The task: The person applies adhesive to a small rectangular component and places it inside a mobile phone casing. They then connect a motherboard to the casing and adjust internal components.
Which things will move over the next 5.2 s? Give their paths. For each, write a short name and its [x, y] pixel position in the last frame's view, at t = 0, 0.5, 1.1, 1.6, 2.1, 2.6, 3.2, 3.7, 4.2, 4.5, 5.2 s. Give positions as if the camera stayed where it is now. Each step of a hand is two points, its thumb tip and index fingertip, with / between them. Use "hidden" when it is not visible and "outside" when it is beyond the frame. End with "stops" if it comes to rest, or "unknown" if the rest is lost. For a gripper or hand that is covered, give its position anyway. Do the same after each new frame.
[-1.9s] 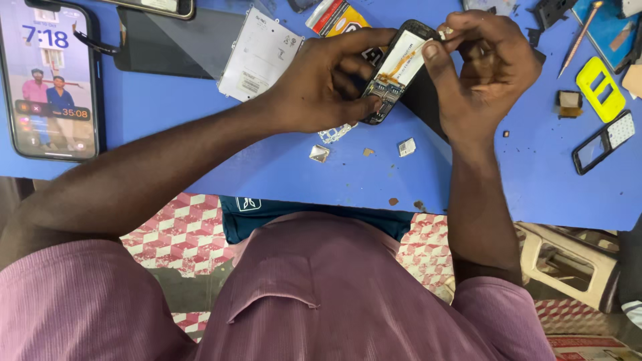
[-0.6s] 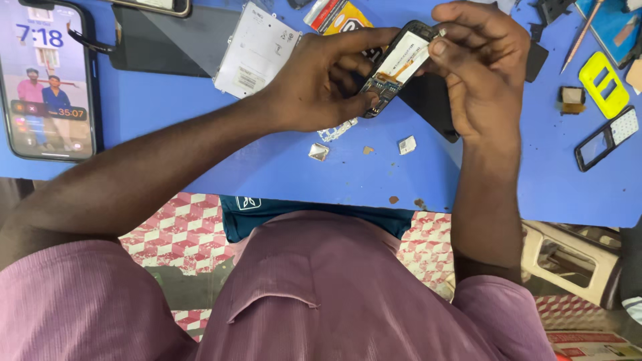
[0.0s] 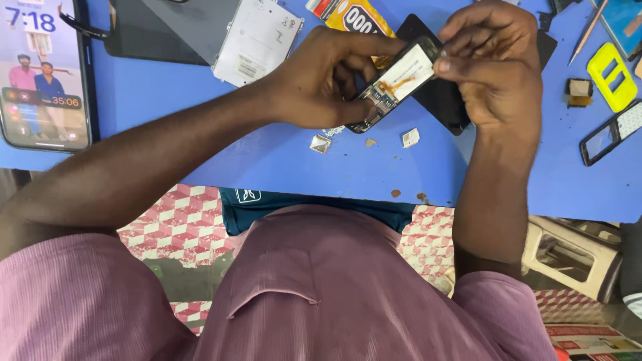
opened phone casing with motherboard: [396, 83] [389, 69] [392, 65] [397, 49] [398, 49] [395, 55] [391, 62] [389, 58] [388, 69] [388, 67] [393, 63]
left hand: [368, 109]/[404, 43] [365, 99]/[400, 30] [371, 95]/[398, 18] [373, 82]/outside [387, 62]/[392, 7] [384, 65]/[393, 6] [381, 65]/[395, 9] [381, 64]/[394, 9] [379, 73]/[400, 19] [376, 75]/[398, 20] [385, 83]/[399, 17]
right hand: [440, 60]/[451, 34] [435, 29]/[458, 11] [436, 28]/[450, 16] [418, 40]/[436, 32] [424, 39]/[426, 32] [441, 34]/[453, 23] [435, 29]/[455, 4] [440, 26]/[447, 13] [436, 29]/[452, 18] [438, 33]/[452, 23] [452, 20]/[464, 17]

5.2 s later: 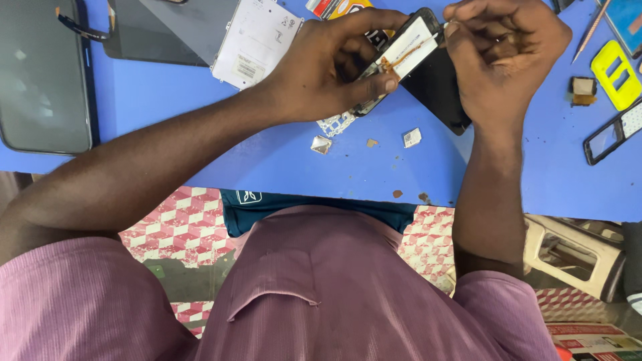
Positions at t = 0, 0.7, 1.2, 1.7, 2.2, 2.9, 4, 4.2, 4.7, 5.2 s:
opened phone casing with motherboard: [396, 62] [398, 51] [403, 48] [404, 44] [389, 33] [396, 38] [401, 31] [403, 31] [400, 44] [398, 52]
yellow phone frame: [616, 75] [616, 75] [616, 75] [616, 75] [616, 75] [606, 95] [572, 115] stops
black phone back housing: hidden hidden hidden hidden hidden hidden [560, 5] [562, 1] [543, 11] [492, 47]
left hand: [388, 82]/[402, 15] [382, 81]/[393, 11] [390, 79]/outside [389, 84]/outside [381, 64]/[389, 7] [388, 65]/[398, 6] [392, 55]/outside [393, 55]/outside [367, 68]/outside [389, 66]/outside
right hand: [456, 17]/[468, 15] [453, 27]/[481, 3] [429, 31]/[475, 1] [456, 26]/[482, 17] outside [573, 103]/[602, 93] [541, 32]/[579, 2] [539, 24]/[580, 5] [488, 45]/outside [437, 71]/[491, 2]

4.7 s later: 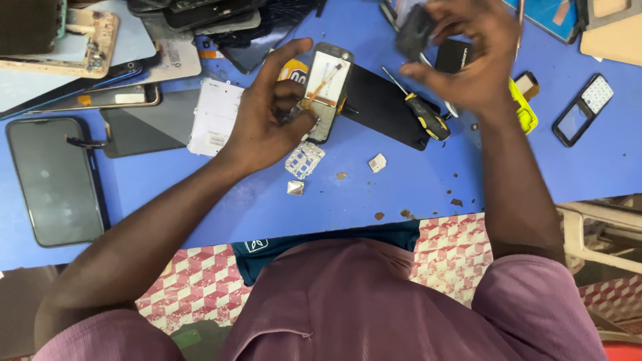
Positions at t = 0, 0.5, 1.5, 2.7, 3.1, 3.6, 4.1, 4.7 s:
opened phone casing with motherboard: [324, 93] [323, 100] [328, 113] [331, 122] [330, 123] [327, 122] [329, 113] [304, 103]
black phone back housing: [425, 36] [395, 76] [367, 81] [360, 95] [360, 102] [364, 113] [398, 48] [418, 67]
left hand: [307, 118]/[303, 43] [321, 112]/[308, 46] [326, 101]/[317, 60] [335, 116]/[332, 74] [331, 115]/[329, 76] [327, 116]/[329, 75] [322, 107]/[319, 61] [290, 90]/[288, 58]
right hand: [403, 70]/[441, 12] [369, 102]/[384, 41] [365, 76]/[358, 70] [351, 104]/[353, 78] [342, 115]/[353, 88] [346, 120]/[363, 103] [386, 58]/[395, 38] [397, 77]/[411, 63]

